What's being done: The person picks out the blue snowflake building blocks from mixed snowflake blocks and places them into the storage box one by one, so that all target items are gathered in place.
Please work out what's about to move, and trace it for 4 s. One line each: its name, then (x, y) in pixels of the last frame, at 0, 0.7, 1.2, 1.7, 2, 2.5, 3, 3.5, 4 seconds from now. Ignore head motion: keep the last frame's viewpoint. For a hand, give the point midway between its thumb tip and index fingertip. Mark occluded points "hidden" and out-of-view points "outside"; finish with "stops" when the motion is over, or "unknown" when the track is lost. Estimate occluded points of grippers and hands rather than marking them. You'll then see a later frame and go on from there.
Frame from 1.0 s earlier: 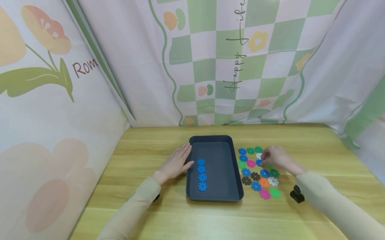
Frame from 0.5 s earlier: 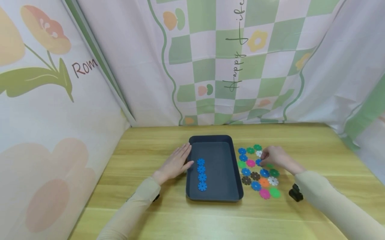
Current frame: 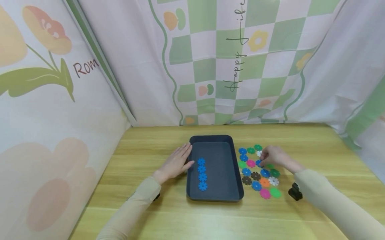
blue snowflake block: (259, 163) (259, 163) (259, 161) (249, 151) (240, 145) (223, 145) (209, 150) (201, 154) (201, 154)
right hand: (269, 164) (268, 165) (268, 159) (258, 149) (250, 144) (233, 143) (218, 147) (211, 150) (211, 149)

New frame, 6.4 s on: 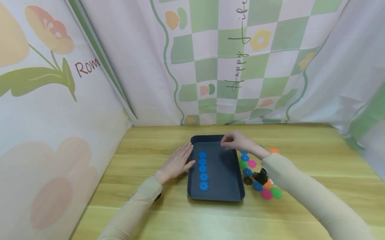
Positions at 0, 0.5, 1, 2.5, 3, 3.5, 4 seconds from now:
blue snowflake block: (267, 174) (267, 174) (267, 174) (264, 172) (251, 166) (232, 169) (219, 179)
right hand: (230, 145) (256, 159) (274, 171) (273, 170) (260, 163) (242, 166) (228, 173)

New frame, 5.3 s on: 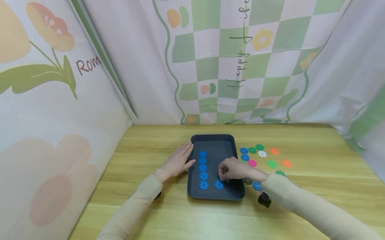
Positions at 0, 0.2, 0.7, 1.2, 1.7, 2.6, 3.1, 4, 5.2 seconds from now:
blue snowflake block: (257, 186) (257, 186) (257, 186) (257, 186) (257, 185) (251, 176) (234, 167) (219, 174) (220, 176)
right hand: (229, 178) (232, 173) (256, 173) (267, 184) (265, 187) (259, 171) (243, 163) (229, 169) (229, 172)

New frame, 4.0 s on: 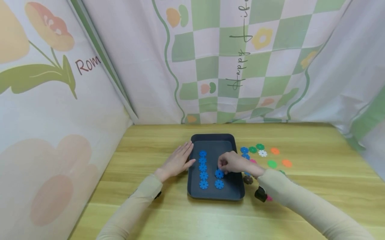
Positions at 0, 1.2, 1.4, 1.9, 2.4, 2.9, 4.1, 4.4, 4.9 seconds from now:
right hand: (229, 169) (229, 171) (228, 171) (226, 171) (228, 170) (244, 158) (252, 150) stops

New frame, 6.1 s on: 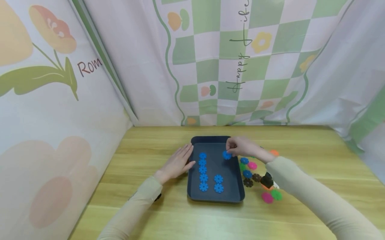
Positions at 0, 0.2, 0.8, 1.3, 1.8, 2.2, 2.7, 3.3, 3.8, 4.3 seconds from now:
blue snowflake block: (227, 155) (223, 159) (219, 169) stops
right hand: (236, 152) (232, 156) (227, 164) (227, 165) (226, 165) (226, 163) (241, 151) (251, 160) (251, 162) (254, 163)

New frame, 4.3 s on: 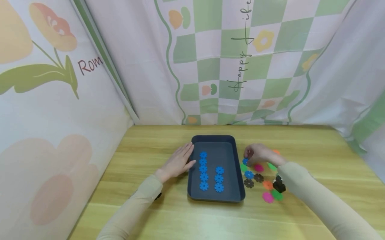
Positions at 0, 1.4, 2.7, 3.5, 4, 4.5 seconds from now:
blue snowflake block: (245, 161) (221, 159) (219, 163) stops
right hand: (254, 162) (229, 154) (228, 158) (228, 158) (227, 158) (228, 155)

